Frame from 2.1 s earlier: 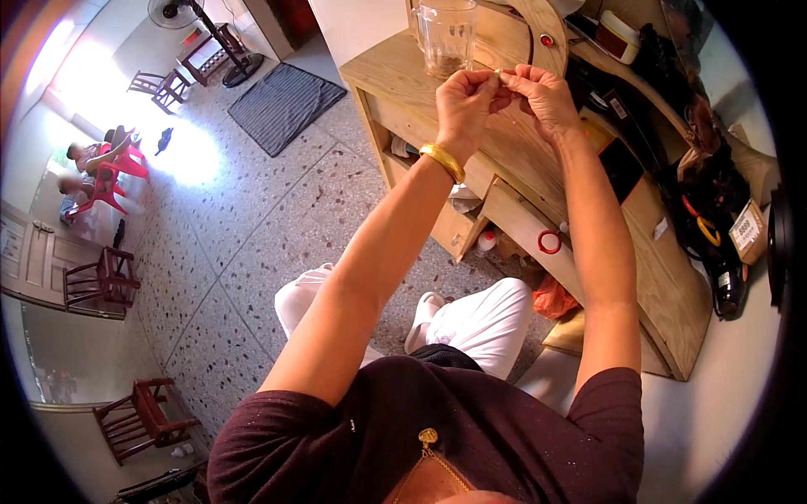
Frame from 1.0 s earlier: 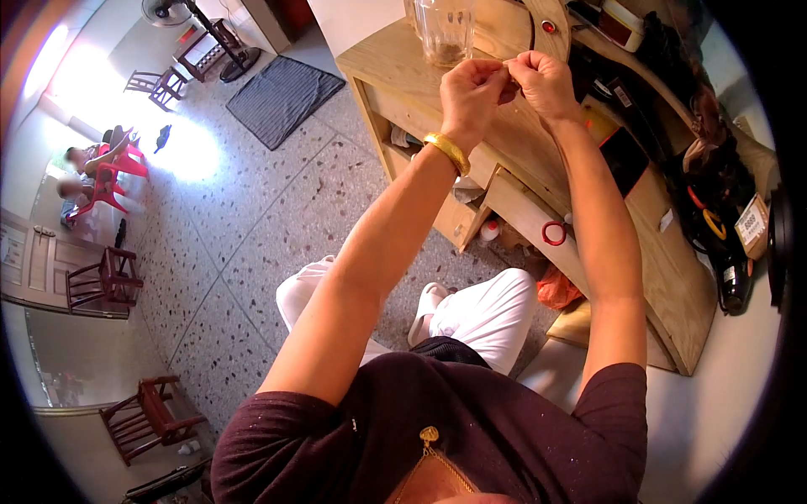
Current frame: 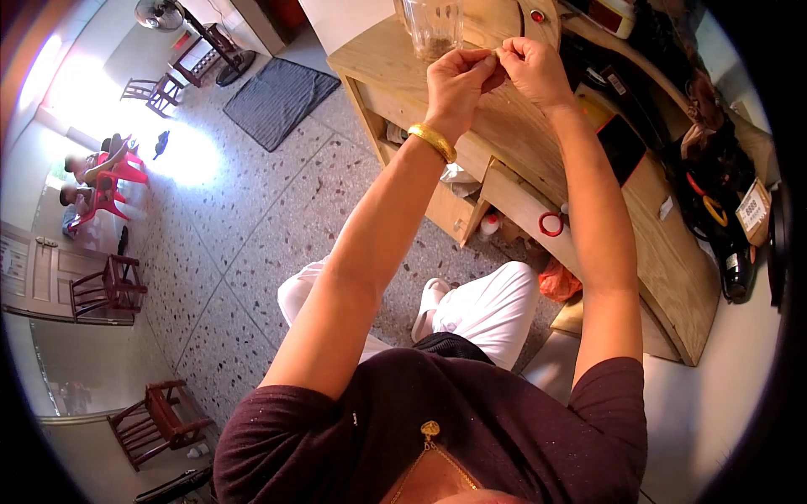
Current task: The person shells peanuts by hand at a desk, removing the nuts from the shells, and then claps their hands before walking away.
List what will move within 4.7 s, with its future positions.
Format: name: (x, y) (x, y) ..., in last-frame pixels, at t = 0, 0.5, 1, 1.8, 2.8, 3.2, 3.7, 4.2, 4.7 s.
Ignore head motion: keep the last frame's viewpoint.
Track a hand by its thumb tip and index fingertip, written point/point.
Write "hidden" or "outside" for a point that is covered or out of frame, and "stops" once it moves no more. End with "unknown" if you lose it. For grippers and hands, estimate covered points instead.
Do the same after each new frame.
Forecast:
small tan peanut: (494, 54) (496, 56) (492, 52) (481, 44) (496, 53) (491, 54) (485, 48) (482, 47) (496, 48)
left hand: (490, 58)/(492, 55) (490, 58)/(496, 57) (477, 52)/(491, 51) (479, 48)/(479, 45) (482, 51)/(490, 57) (483, 50)/(488, 59) (472, 44)/(480, 52) (475, 49)/(480, 57) (483, 50)/(490, 60)
right hand: (501, 51)/(506, 63) (502, 53)/(506, 57) (511, 47)/(504, 54) (490, 43)/(478, 58) (498, 39)/(497, 48) (492, 41)/(493, 58) (494, 31)/(493, 51) (487, 35)/(482, 42) (502, 44)/(495, 52)

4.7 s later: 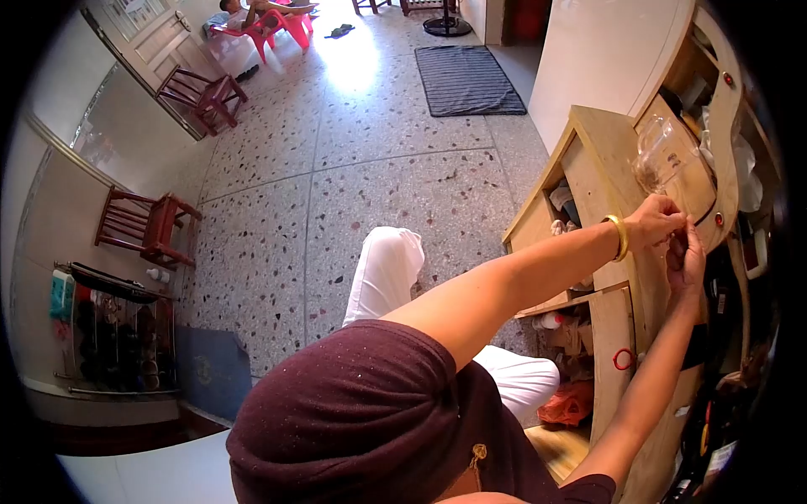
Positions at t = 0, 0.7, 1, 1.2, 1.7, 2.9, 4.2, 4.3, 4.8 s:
left hand: (683, 216)/(680, 225) (678, 206)/(674, 212) (679, 206)/(675, 213) (680, 211)/(675, 217) (675, 216)/(670, 217) (683, 206)/(677, 214) (677, 215)/(674, 225) (675, 214)/(670, 222) (670, 217)/(667, 215)
right hand: (690, 219)/(683, 219) (683, 219)/(673, 234) (683, 220)/(672, 236) (682, 223)/(672, 237) (677, 227)/(669, 235) (689, 214)/(676, 228) (682, 222)/(670, 231) stops

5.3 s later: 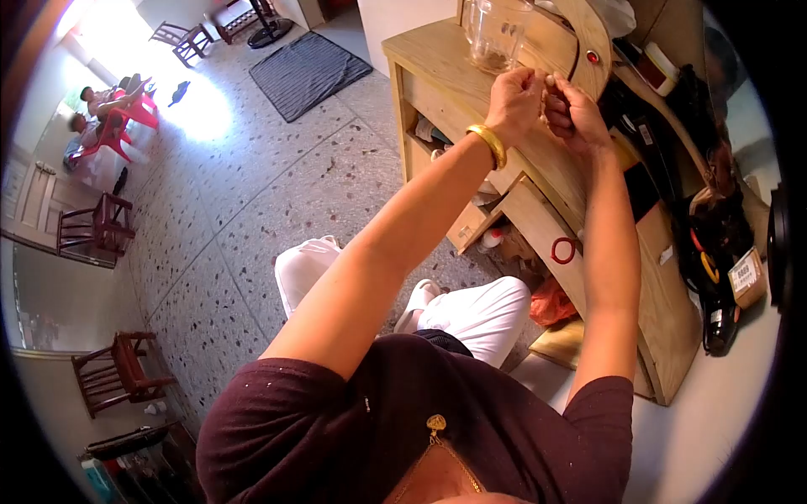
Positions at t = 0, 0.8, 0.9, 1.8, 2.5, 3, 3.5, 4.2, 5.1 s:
small tan peanut: (546, 79) (553, 79) (553, 80) (558, 87) (559, 93) (533, 79) hidden hidden hidden
left hand: (542, 75)/(545, 86) (553, 86)/(550, 84) (552, 84)/(548, 85) (551, 84)/(551, 85) (556, 93)/(554, 91) (523, 67)/(534, 74) (494, 84)/(499, 82) (537, 99)/(532, 93) (537, 76)/(547, 75)
right hand: (558, 75)/(552, 89) (558, 71)/(563, 96) (559, 70)/(563, 97) (560, 71)/(559, 94) (558, 80)/(564, 102) (568, 79)/(571, 94) (557, 81)/(557, 89) (550, 86)/(549, 92) (543, 74)/(538, 94)

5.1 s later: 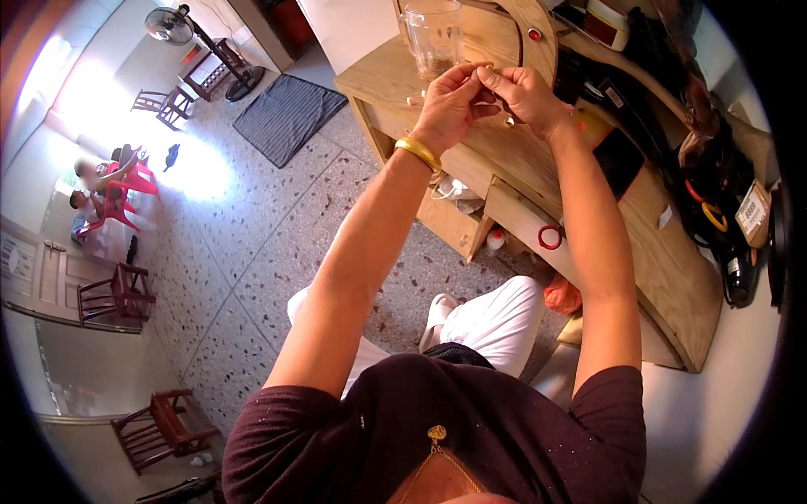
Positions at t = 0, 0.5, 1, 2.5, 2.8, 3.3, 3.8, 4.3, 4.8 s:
left hand: (478, 73)/(489, 69) (476, 70)/(493, 70) (462, 65)/(484, 71) (470, 68)/(475, 85) (469, 74)/(474, 85) (473, 82)/(472, 85) (478, 82)/(472, 83) (464, 71)/(465, 80) (461, 65)/(468, 78)
right hand: (483, 70)/(485, 92) (489, 70)/(492, 94) (480, 73)/(486, 92) (479, 73)/(486, 89) (478, 77)/(492, 95) (483, 84)/(491, 103) (481, 85)/(489, 101) (486, 74)/(472, 82) (481, 72)/(480, 86)

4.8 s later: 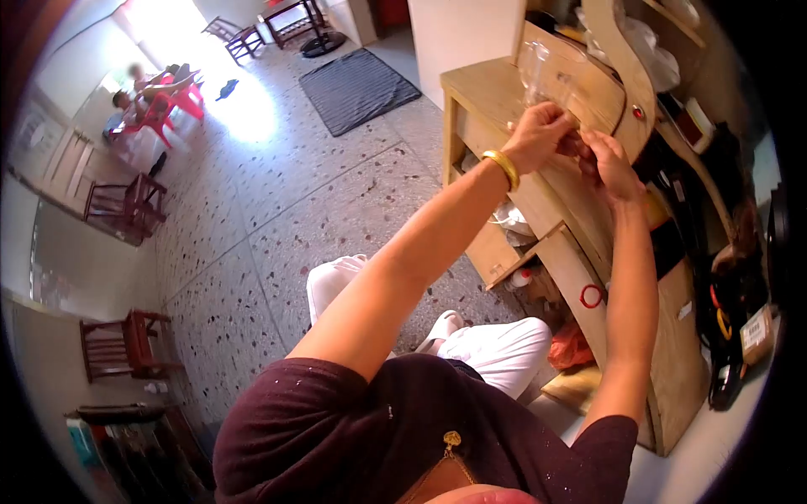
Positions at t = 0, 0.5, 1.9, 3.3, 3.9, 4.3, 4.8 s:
left hand: (574, 115)/(574, 128) (573, 118)/(577, 126) (582, 133)/(588, 136) (584, 129)/(584, 136) (575, 119)/(581, 126) (581, 121)/(587, 129) (585, 127)/(584, 140)
right hand: (590, 129)/(584, 141) (581, 129)/(567, 140) (584, 136)/(580, 154) (582, 136)/(577, 152) (586, 131)/(584, 150) (589, 134)/(588, 153) (585, 141)/(582, 159)

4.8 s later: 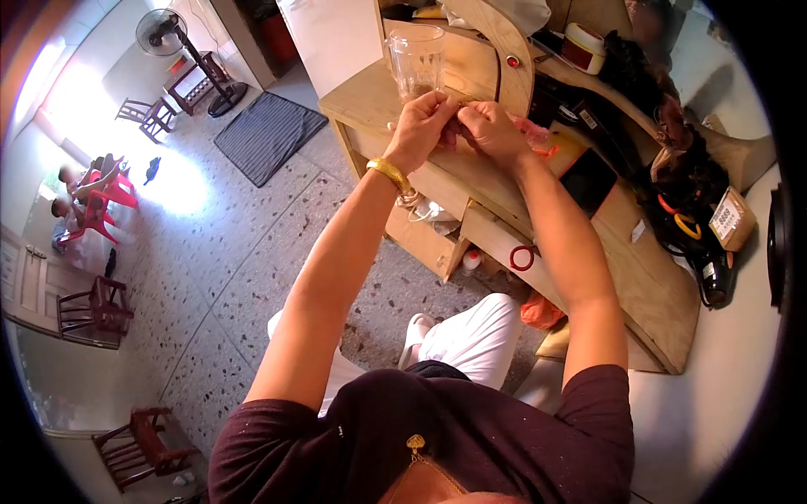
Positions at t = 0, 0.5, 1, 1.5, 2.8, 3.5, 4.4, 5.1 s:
left hand: (455, 99)/(460, 112) (451, 96)/(457, 110) (457, 95)/(462, 105) (456, 106)/(460, 109) (462, 106)/(463, 109) (428, 112)/(428, 107) (325, 152)/(308, 113) (163, 344)/(189, 233)
right hand: (461, 113)/(463, 131) (458, 113)/(459, 132) (464, 104)/(463, 124) (468, 108)/(470, 122) (466, 97)/(466, 110) (478, 97)/(478, 98) (514, 52)/(500, 44) (349, 194)/(340, 198)

